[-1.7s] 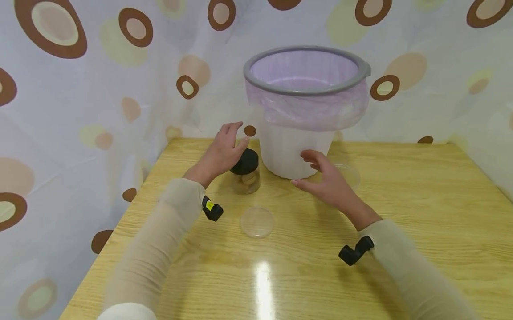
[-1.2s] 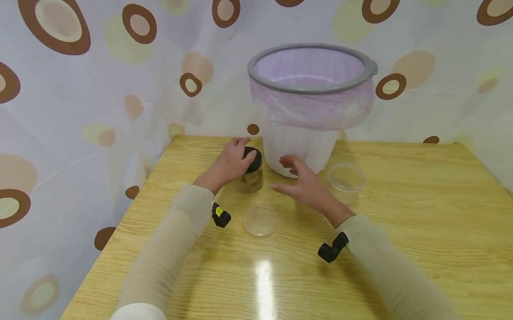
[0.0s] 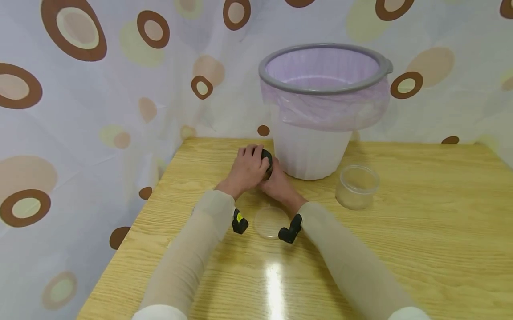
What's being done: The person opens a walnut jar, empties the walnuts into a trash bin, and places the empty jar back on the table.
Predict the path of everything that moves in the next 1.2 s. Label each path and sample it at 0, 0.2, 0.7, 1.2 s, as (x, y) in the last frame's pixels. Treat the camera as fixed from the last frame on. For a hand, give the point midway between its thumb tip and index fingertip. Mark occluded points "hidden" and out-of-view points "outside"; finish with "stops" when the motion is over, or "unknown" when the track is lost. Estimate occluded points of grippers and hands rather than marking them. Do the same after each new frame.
left hand: (270, 163) (269, 162) (270, 163) (279, 155)

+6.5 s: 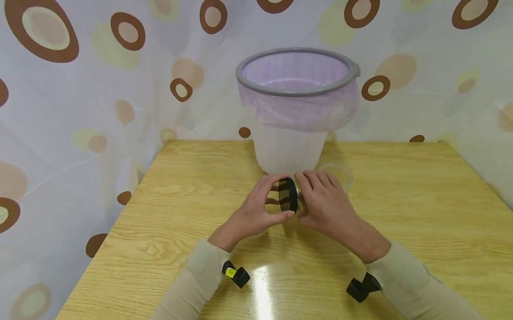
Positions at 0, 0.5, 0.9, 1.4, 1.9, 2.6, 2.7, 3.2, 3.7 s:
black jar lid: (288, 196) (287, 195) (287, 196) (286, 195) (285, 196) (278, 194) (276, 193) (263, 188) (249, 184)
brown walnuts: hidden hidden hidden hidden hidden (292, 198) (292, 198) (295, 195) (299, 189)
left hand: (295, 193) (294, 187) (295, 196) (291, 187) (296, 195) (288, 191) (287, 190) (275, 184) (262, 181)
right hand: (303, 195) (302, 195) (302, 194) (301, 193) (298, 197) (305, 193) (305, 192) (310, 188) (314, 183)

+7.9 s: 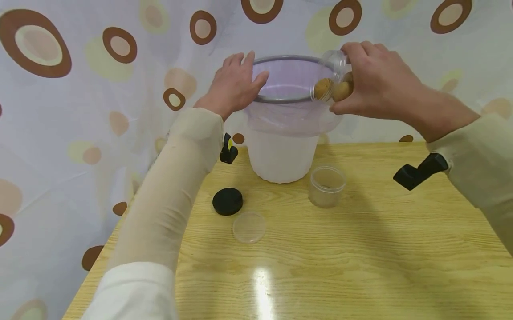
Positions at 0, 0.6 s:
clear plastic jar: (334, 79) (327, 61)
brown walnuts: (332, 90) (324, 72)
right hand: (342, 85) (335, 67)

